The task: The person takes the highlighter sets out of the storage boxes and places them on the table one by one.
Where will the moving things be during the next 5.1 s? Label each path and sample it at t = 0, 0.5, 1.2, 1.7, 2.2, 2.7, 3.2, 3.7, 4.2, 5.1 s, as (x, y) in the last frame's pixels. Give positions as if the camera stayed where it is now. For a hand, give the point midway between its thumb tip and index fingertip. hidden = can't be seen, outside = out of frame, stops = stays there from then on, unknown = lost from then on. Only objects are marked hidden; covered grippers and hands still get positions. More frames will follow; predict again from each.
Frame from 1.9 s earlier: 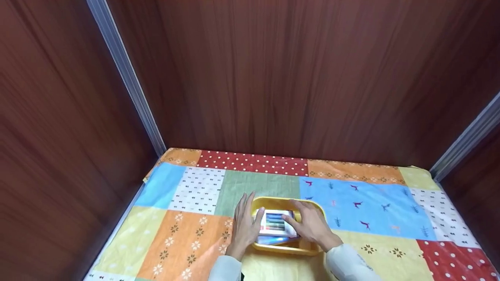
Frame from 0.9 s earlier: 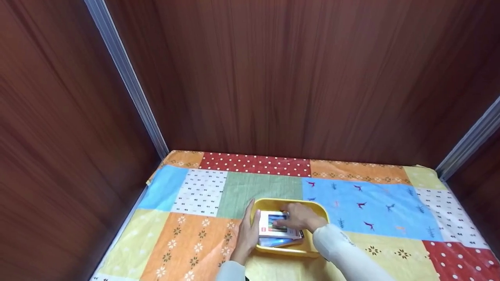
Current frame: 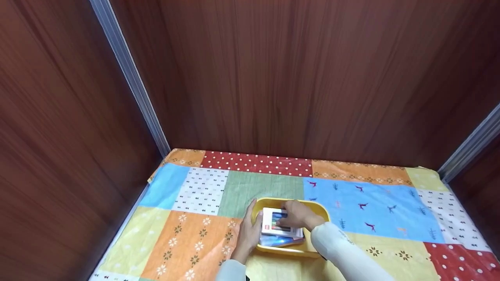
white cardboard highlighter box: (281, 223) (285, 222) (289, 219) (293, 212) (303, 208) (314, 208) (324, 208) (338, 209) (345, 215) (350, 230)
right hand: (282, 218) (285, 212) (289, 211) (294, 205) (303, 199) (314, 195) (328, 195) (343, 197) (350, 203) (356, 219)

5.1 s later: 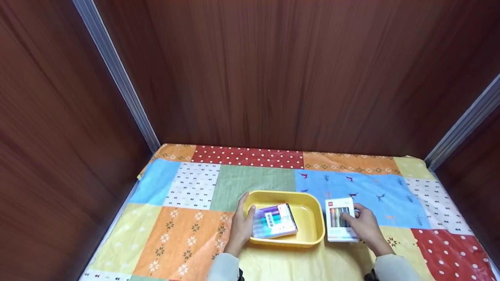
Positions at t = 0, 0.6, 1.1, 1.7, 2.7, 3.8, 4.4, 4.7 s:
white cardboard highlighter box: (341, 219) (338, 226) (339, 228) (341, 230) (336, 228) stops
right hand: (346, 209) (343, 215) (344, 219) (347, 223) (345, 211) (313, 198) (301, 201) (294, 203)

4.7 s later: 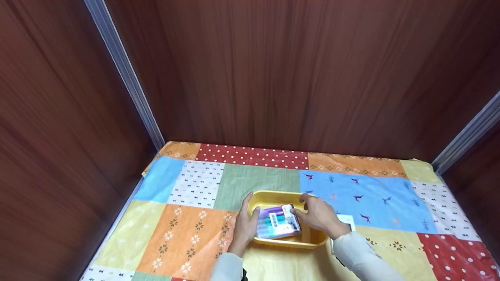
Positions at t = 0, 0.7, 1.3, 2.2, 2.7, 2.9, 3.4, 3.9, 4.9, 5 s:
clear pack of purple and teal highlighters: (277, 222) (277, 222) (277, 222) (277, 222) (277, 223) (277, 223) (278, 224) (280, 225) (286, 226) (288, 226)
right hand: (299, 204) (288, 205) (284, 209) (278, 211) (276, 214) (276, 215) (276, 214) (281, 218) (287, 221) (288, 221)

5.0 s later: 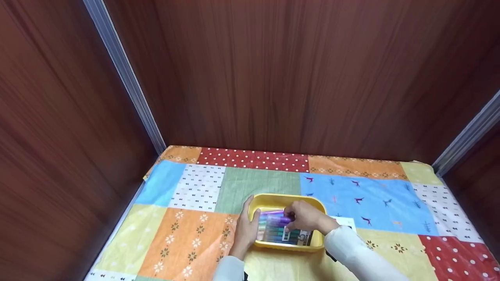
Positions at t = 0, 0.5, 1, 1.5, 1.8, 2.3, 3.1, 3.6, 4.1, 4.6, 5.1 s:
clear pack of purple and teal highlighters: (288, 229) (292, 224) (299, 220) (305, 217) (311, 213) (323, 210) (340, 207) (350, 209) (362, 214) (373, 219) (378, 227)
right hand: (289, 224) (296, 218) (298, 210) (305, 206) (312, 203) (326, 201) (345, 197) (356, 199) (368, 205) (380, 211) (387, 218)

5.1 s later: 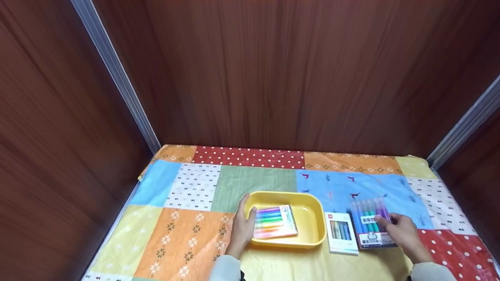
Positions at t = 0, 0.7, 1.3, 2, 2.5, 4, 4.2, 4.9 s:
right hand: (382, 213) (383, 218) (383, 220) (391, 229) (390, 223) (314, 198) (305, 200) (280, 209)

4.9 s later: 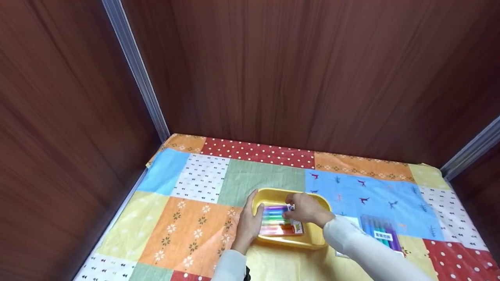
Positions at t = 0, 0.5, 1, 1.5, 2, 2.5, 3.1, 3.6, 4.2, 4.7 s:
clear pack of rainbow highlighters: (280, 220) (280, 221) (281, 223) (281, 224) (284, 224) (293, 223) (310, 217) (330, 209) (360, 205) (392, 204)
right hand: (288, 208) (280, 213) (278, 216) (277, 215) (283, 218) (293, 216) (309, 208) (328, 199) (359, 194) (396, 190)

